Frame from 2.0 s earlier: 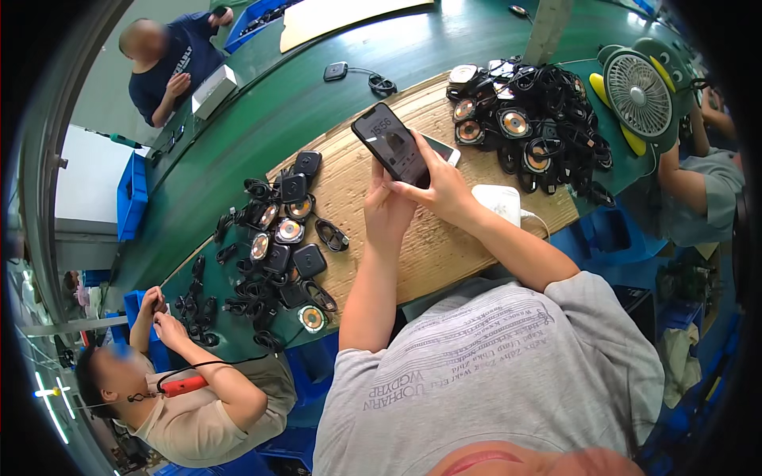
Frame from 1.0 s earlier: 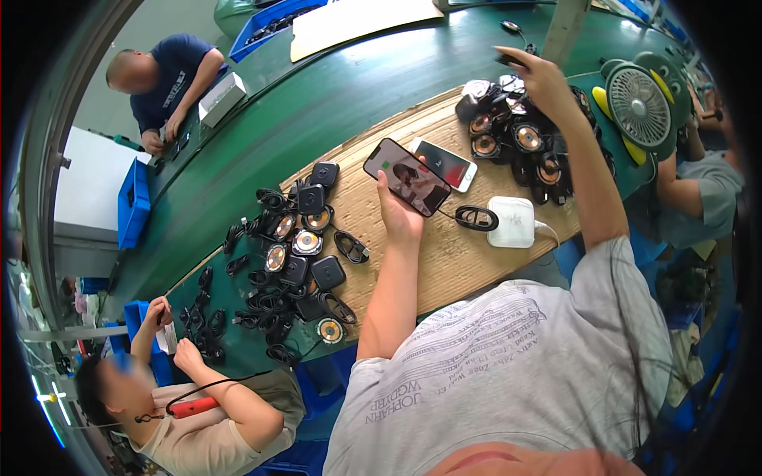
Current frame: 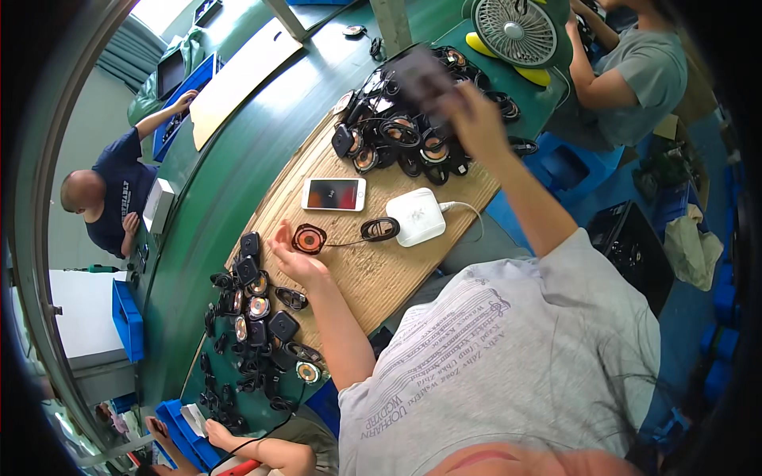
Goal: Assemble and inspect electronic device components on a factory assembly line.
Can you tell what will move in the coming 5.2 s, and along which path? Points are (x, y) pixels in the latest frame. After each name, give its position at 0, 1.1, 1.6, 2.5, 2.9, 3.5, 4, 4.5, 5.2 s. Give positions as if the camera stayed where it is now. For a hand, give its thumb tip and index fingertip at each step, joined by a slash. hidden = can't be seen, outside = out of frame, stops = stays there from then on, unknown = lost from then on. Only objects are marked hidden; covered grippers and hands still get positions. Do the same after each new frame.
black smartphone: (426, 86) (495, 74) stops
white square power adapter: (416, 217) (405, 221) (392, 225) (393, 235) stops
black wireless charger with cable: (312, 239) (313, 237) (351, 249) (247, 327) hidden hidden hidden hidden hidden
black wireless charger with cable: (356, 32) (356, 32) (356, 32) (356, 32) (356, 32) (290, 78) (240, 226) (272, 255) (284, 270)
left hand: (268, 242)/(281, 228) (360, 254)/(355, 248) (368, 247)/(359, 232) (240, 347)/(232, 351) (320, 223)/(307, 206) (323, 221)/(313, 206) (301, 224)/(309, 212) (344, 239)/(335, 236) (345, 236)/(345, 233)
right hand: (444, 103)/(443, 100) (422, 243)/(391, 219) (413, 249)/(381, 218) (419, 251)/(388, 235) (392, 225)/(364, 209) (294, 110)/(290, 107) (335, 216)/(318, 219) (364, 225)/(353, 216) (359, 238)/(361, 234)

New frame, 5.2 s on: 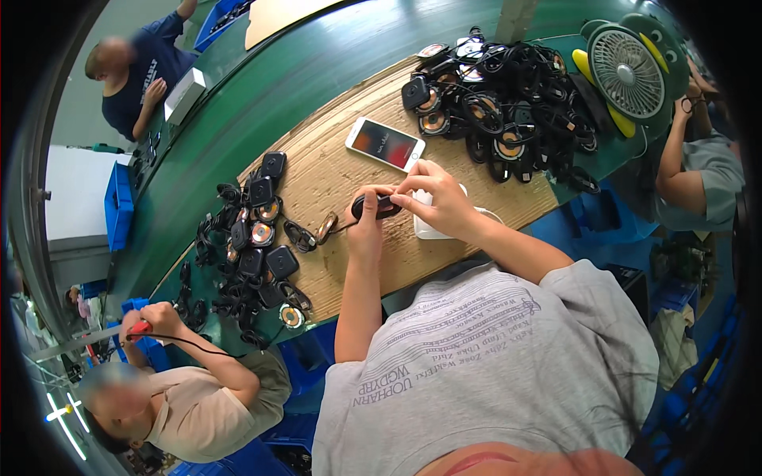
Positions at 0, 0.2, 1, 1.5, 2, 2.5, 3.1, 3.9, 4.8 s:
white smartphone: (385, 144) (385, 144) (385, 144) (385, 144) (385, 144) (385, 144) (390, 124) (344, 150) (345, 150)
white square power adapter: (438, 214) (438, 214) (444, 221) (450, 222) (474, 202) stops
black wireless charger with cable: (329, 226) (330, 222) (330, 227) (338, 216) (343, 192) (337, 194) (343, 156) hidden hidden
left hand: (388, 193)/(389, 189) (386, 198)/(386, 197) (399, 220)/(399, 223) (419, 219)/(416, 221) (327, 208)/(348, 192) (311, 199)/(336, 181) (315, 162)/(345, 145) (351, 153)/(352, 147) (351, 153)/(351, 146)
right hand: (402, 200)/(404, 197) (412, 200)/(410, 184) (457, 246)/(436, 211) (461, 246)/(442, 215) (490, 230)/(469, 192) (463, 207)/(447, 166) (408, 155)/(410, 124) (372, 186)/(360, 129) unknown

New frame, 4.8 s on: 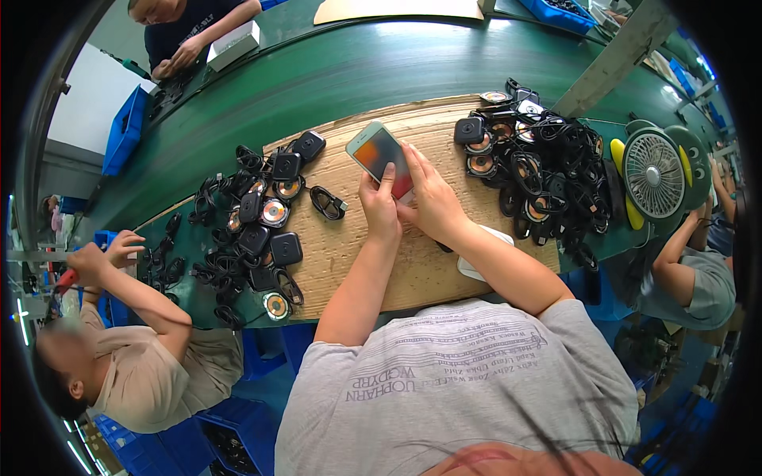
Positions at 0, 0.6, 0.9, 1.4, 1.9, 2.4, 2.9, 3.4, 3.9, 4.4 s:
white smartphone: (382, 161) (383, 160) (381, 170) (383, 171) (441, 153) stops
white square power adapter: (485, 253) (485, 253) (485, 253) (485, 253) (485, 253) (477, 247) (465, 249) (459, 243) (460, 233) (481, 242)
black wireless charger with cable: hidden hidden hidden hidden (381, 170) (375, 172) (374, 180) (372, 183) (361, 189) (232, 176)
left hand: (388, 166)/(389, 159) (389, 165)/(389, 160) (383, 163)/(384, 160) (380, 163)/(382, 161) (371, 162)/(373, 164) (429, 218)/(424, 209) (416, 226)/(413, 217) (371, 198)/(375, 188) (405, 213)/(410, 202) (234, 184)/(224, 178)

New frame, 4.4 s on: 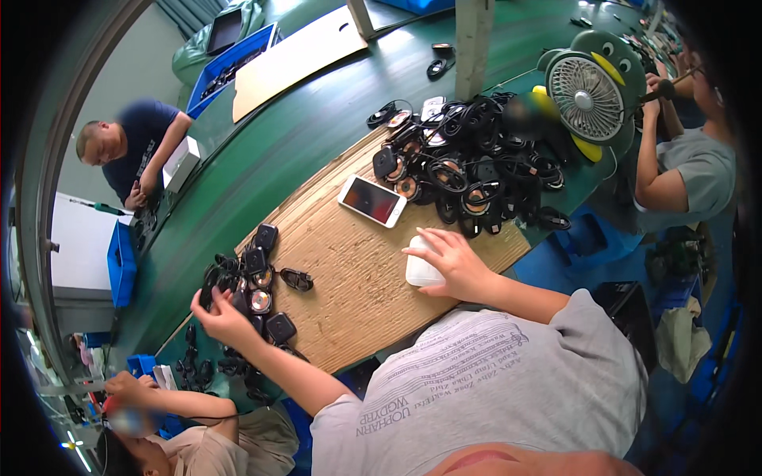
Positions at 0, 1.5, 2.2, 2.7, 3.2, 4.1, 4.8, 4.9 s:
black wireless charger with cable: (399, 119) (364, 272) (370, 266) (365, 270) (373, 262) (378, 256) (372, 261) (372, 260)
black wireless charger with cable: (441, 57) (441, 57) (441, 57) (441, 57) (383, 96) (378, 102) (392, 131) (392, 131)
left hand: (219, 291)/(209, 289) (345, 281)/(340, 263) (345, 276)/(340, 257) (342, 281)/(336, 259) (349, 279)/(349, 266) (352, 278)/(350, 266) (361, 272)/(353, 275) (359, 276)/(352, 279)
right hand: (427, 283)/(406, 249) (418, 367)/(395, 361) (535, 248)/(525, 240) (384, 93)/(367, 86) (373, 88)/(367, 85) (413, 85)/(396, 75) (386, 278)/(379, 267) (382, 282)/(381, 273)

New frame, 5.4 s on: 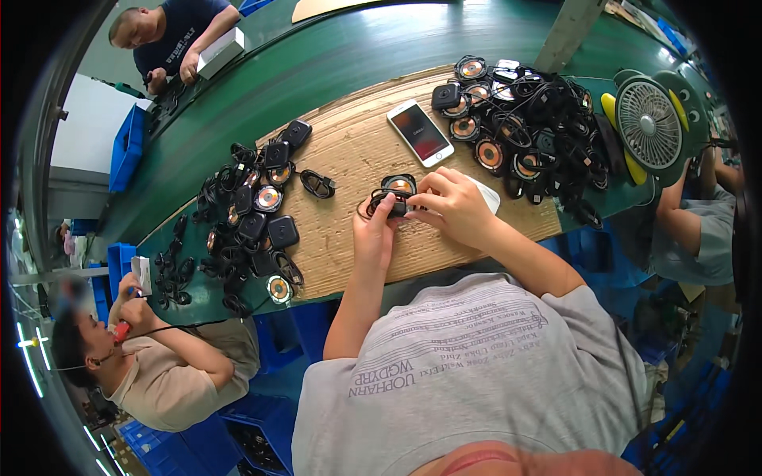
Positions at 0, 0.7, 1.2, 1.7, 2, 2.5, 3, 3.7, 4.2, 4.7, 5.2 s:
white smartphone: (419, 132) (419, 132) (419, 132) (419, 132) (419, 132) (419, 132) (419, 132) (419, 132) (417, 134) (410, 132) (361, 143)
white square power adapter: (476, 199) (476, 199) (476, 199) (476, 199) (476, 199) (456, 209) (452, 214) (453, 226) (463, 216) stops
black wireless charger with cable: (398, 190) (395, 188) (388, 185) (388, 185) (384, 183) (386, 187) (387, 183) (387, 186) (389, 180) (402, 175) (401, 202)
left hand: (391, 198)/(391, 191) (381, 206)/(396, 193) (373, 201)/(384, 197) (372, 199)/(378, 197) (393, 207)/(381, 195) (414, 215)/(396, 200) (416, 213)/(396, 195) (423, 230)/(404, 205) (384, 181)/(375, 171) (402, 183)/(387, 164) (358, 143)/(370, 133)
right hand: (414, 212)/(414, 201) (412, 209)/(406, 198) (403, 207)/(401, 201) (405, 200)/(409, 205) (413, 207)/(417, 205) (457, 238)/(457, 202) (456, 244)/(451, 213) (459, 251)/(448, 224) (431, 156)/(425, 124) (426, 156)/(419, 118) (389, 173)/(377, 127)

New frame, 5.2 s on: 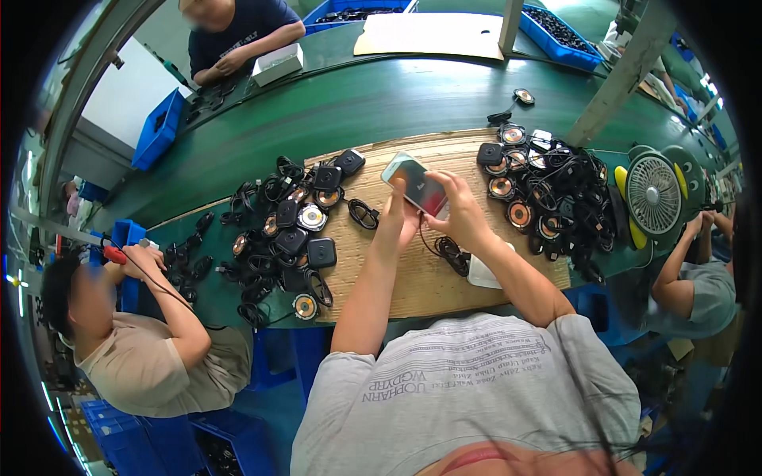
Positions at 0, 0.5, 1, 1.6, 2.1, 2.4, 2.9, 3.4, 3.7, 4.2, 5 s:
white smartphone: (416, 184) (419, 190) (416, 195) (423, 188) (422, 180) (426, 182) (422, 182) (424, 178) (443, 167) (439, 178) (451, 179)
black wireless charger with cable: (438, 244) (435, 245) (433, 249) (446, 248) (436, 241) (439, 245) (439, 244) (441, 246) (418, 195) (404, 201) (405, 201)
black wireless charger with cable: (519, 101) (518, 97) (507, 120) (575, 165) (577, 192) (577, 207) stops
left hand: (410, 184)/(419, 177) (412, 190)/(412, 186) (414, 193)/(413, 189) (412, 189)/(409, 180) (420, 183)/(420, 174) (428, 187)/(428, 176) (429, 190)/(426, 175) (433, 188)/(427, 177) (416, 178)/(415, 177) (392, 178)/(397, 177) (463, 224)/(455, 222)
right hand: (430, 217)/(430, 173) (477, 123)/(467, 106) (554, 90)/(551, 78) (563, 167)/(567, 140) (438, 213)/(439, 163) (444, 217)/(441, 165) (442, 216)/(437, 165) (445, 216)/(442, 164) (449, 206)/(459, 159) (445, 201)/(452, 161) (471, 184)/(466, 162)

